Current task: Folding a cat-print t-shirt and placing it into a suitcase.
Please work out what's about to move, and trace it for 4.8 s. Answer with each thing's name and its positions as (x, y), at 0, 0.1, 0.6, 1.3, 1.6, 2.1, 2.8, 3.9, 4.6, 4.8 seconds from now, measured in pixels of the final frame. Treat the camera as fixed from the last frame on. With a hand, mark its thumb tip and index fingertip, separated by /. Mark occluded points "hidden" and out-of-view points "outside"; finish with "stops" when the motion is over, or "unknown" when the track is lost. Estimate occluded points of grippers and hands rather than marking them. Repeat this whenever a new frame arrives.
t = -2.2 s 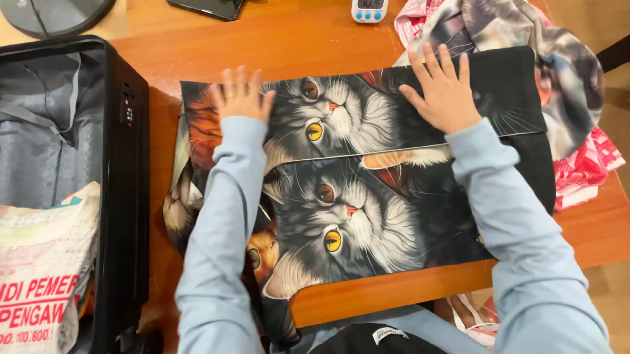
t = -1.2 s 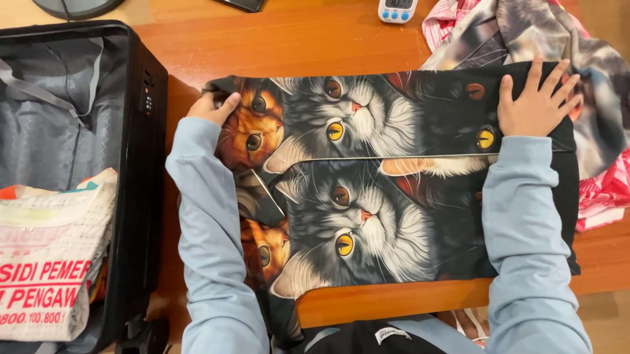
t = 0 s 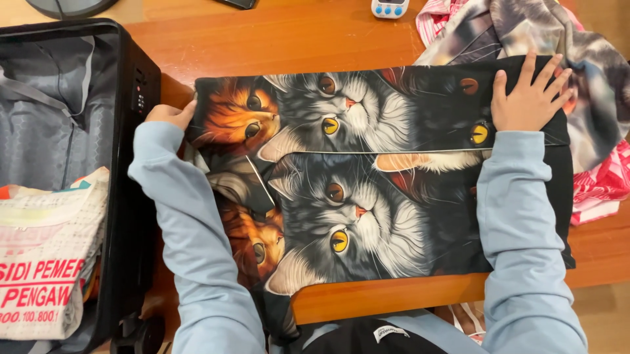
black cat-print t-shirt: (374, 175) (376, 176) (379, 178) (376, 174) (374, 174) (370, 168) (371, 160) (372, 163) stops
left hand: (196, 103)/(183, 125) (213, 113)/(200, 130) (216, 121)/(209, 127) (213, 114)/(202, 120) (193, 98)/(192, 107) (202, 87)/(188, 83) (166, 73)/(169, 68) (266, 231)/(265, 166) (192, 217)/(221, 194) (222, 216)/(232, 180)
right hand: (501, 73)/(534, 49) (501, 72)/(536, 48) (343, 183)/(338, 165) (258, 204)/(260, 187) (289, 249)/(264, 243) (522, 103)/(546, 86) (575, 41)/(580, 41) (592, 92)/(616, 69) (578, 113)/(575, 127) (553, 124)/(566, 131)

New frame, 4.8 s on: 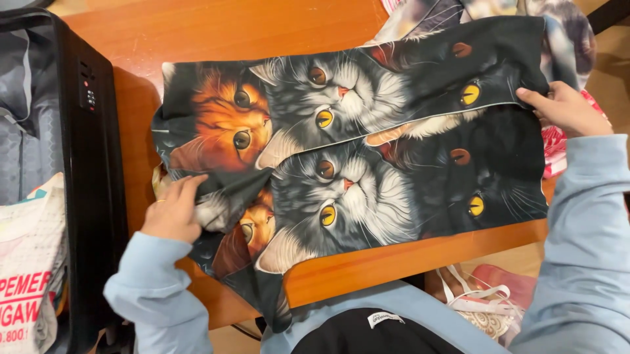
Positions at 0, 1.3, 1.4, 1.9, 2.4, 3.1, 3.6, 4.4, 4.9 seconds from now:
black cat-print t-shirt: (350, 149) (359, 136) (363, 150) (357, 165) (355, 164) (350, 154) (351, 147) (340, 150) (335, 146)
left hand: (197, 216)/(203, 178) (32, 55)/(33, 29) (83, 125)/(108, 101) (159, 208)/(178, 195) (171, 75)/(171, 70) (148, 42)/(155, 52) (137, 55)/(108, 48) (204, 81)/(181, 54) (322, 244)/(316, 179)
right hand: (521, 93)/(533, 99) outside/(616, 15) (617, 40)/(590, 47) (567, 105)/(572, 109) (495, 52)/(508, 31) (506, 47)/(515, 32) (533, 32)/(541, 16) (529, 103)/(539, 83) (530, 194)/(553, 192)

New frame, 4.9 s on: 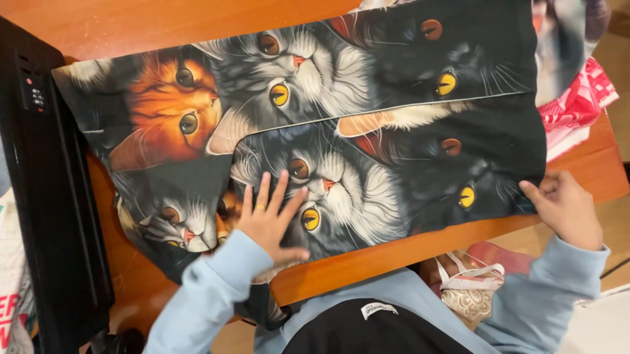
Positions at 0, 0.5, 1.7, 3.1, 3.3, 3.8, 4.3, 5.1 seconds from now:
black cat-print t-shirt: (320, 140) (322, 150) (312, 118) (311, 111) (317, 105) (313, 111) stops
left hand: (308, 249)/(299, 180) (262, 293)/(272, 253) (253, 148)/(240, 123) (231, 116)/(244, 92) (233, 123)/(248, 91) (252, 149)/(265, 109) (182, 63)/(179, 49) (155, 47)/(146, 48)
right hand: (527, 183)/(551, 181) (554, 210)/(549, 190) (543, 77)/(546, 84) (534, 50)/(534, 29) (568, 53)/(572, 4) (538, 75)/(543, 53) (520, 86)/(518, 51) (525, 14)/outside

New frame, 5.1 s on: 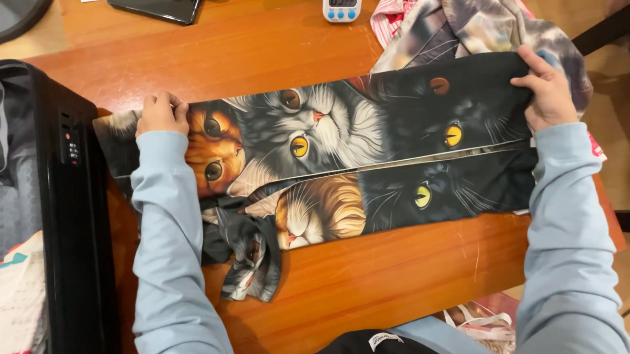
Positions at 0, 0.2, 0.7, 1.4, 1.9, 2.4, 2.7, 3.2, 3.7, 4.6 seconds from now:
black cat-print t-shirt: (323, 163) (322, 163) (321, 162) (326, 169) (329, 164) (347, 158) (350, 154) (331, 159) (333, 162) (331, 165)
left hand: (184, 105)/(176, 106) (194, 116)/(173, 100) (269, 208)/(257, 188) (241, 197)/(243, 171) (211, 194)/(197, 168) (182, 106)/(151, 94) (161, 120)/(151, 96) (186, 204)/(197, 171) (200, 223)/(205, 184) (261, 197)/(253, 181)
right hand: (517, 80)/(520, 47) (520, 86)/(526, 49) (510, 157)/(513, 147) (531, 131)/(538, 133) (559, 112)/(560, 115) (566, 39)/(538, 41) (593, 28)/(579, 30) (538, 111)/(536, 109) (523, 146)/(518, 121) (515, 146)/(525, 128)

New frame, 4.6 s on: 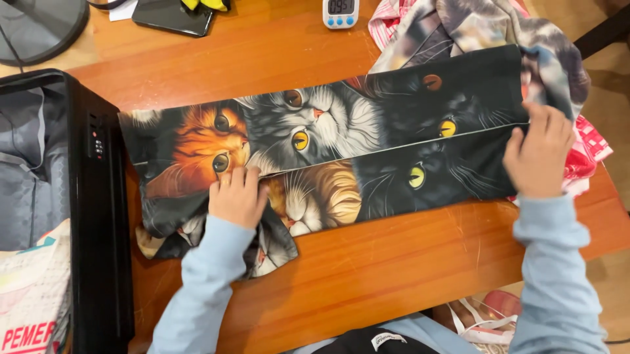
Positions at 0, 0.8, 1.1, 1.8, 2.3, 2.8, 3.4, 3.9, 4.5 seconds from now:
black cat-print t-shirt: (330, 157) (344, 185) (335, 190) (331, 197) (330, 186) (323, 186) (328, 187) (329, 187) (323, 192)
left hand: (264, 189)/(256, 174) (225, 311)/(220, 293) (184, 289)/(170, 294) (165, 242)/(160, 215) (150, 191)/(143, 190) (166, 212)/(159, 208) (173, 216)/(162, 212) (194, 214)/(176, 193) (183, 225)/(157, 183)
right hand: (514, 134)/(522, 116) (466, 195)/(463, 160) (363, 234)/(346, 211) (224, 265)/(217, 252) (240, 187)/(237, 160) (246, 202)/(229, 155) (249, 194)/(234, 146) (248, 200)/(229, 155) (242, 190)/(223, 161)

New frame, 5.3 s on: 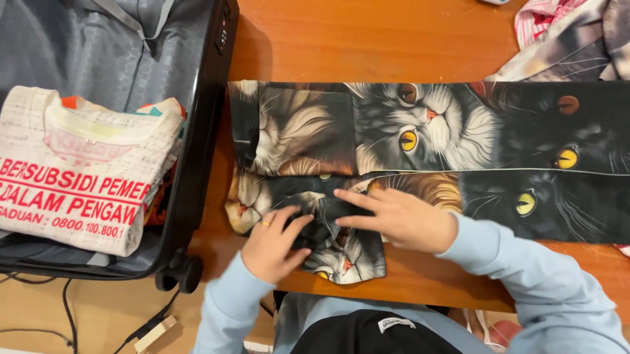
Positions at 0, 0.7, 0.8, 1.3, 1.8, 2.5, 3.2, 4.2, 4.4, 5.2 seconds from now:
left hand: (308, 252)/(308, 213) (317, 242)/(307, 233) (317, 243)/(305, 233) (307, 235)/(333, 233) (284, 182)/(280, 174) (275, 195)/(258, 148) (322, 238)/(320, 194) (303, 229)/(321, 214) (313, 234)/(327, 214) (365, 174)/(369, 150)
right hand: (381, 219)/(341, 210) (372, 214)/(366, 213) (372, 213)/(364, 215) (367, 211)/(353, 214) (368, 189)/(355, 180) (366, 200)/(365, 158) (357, 195)/(355, 172) (357, 179)/(351, 158) (362, 179)/(354, 161) (628, 190)/outside

